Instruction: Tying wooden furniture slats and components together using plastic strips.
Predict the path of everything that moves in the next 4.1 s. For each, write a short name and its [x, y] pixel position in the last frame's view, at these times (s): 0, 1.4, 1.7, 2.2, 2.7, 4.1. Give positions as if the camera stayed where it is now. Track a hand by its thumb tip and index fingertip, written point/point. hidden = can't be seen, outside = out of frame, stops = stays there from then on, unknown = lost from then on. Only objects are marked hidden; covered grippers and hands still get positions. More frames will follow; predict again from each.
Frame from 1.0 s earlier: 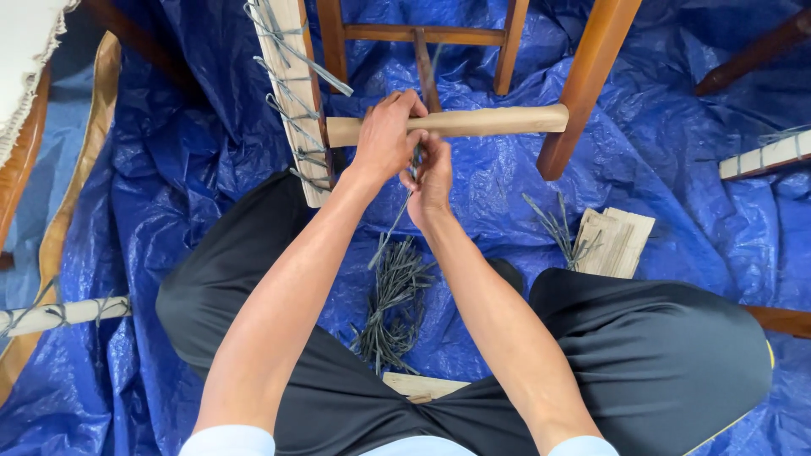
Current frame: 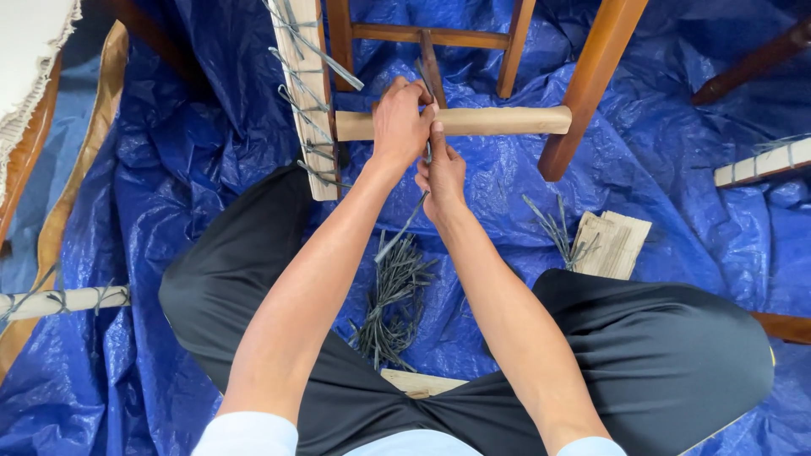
gray plastic tying strip: [427, 149] [431, 112] [433, 117] [431, 118] [431, 123] [442, 112]
left hand: [434, 108]/[428, 105] [417, 112]/[419, 103] [429, 103]/[421, 99] [427, 103]/[418, 99] [418, 106]/[418, 100] [440, 91]/[435, 92]
right hand: [438, 126]/[426, 147] [461, 54]/[468, 45] [457, 147]/[455, 145] [428, 138]/[417, 140] [434, 152]/[428, 153] [448, 114]/[441, 107]

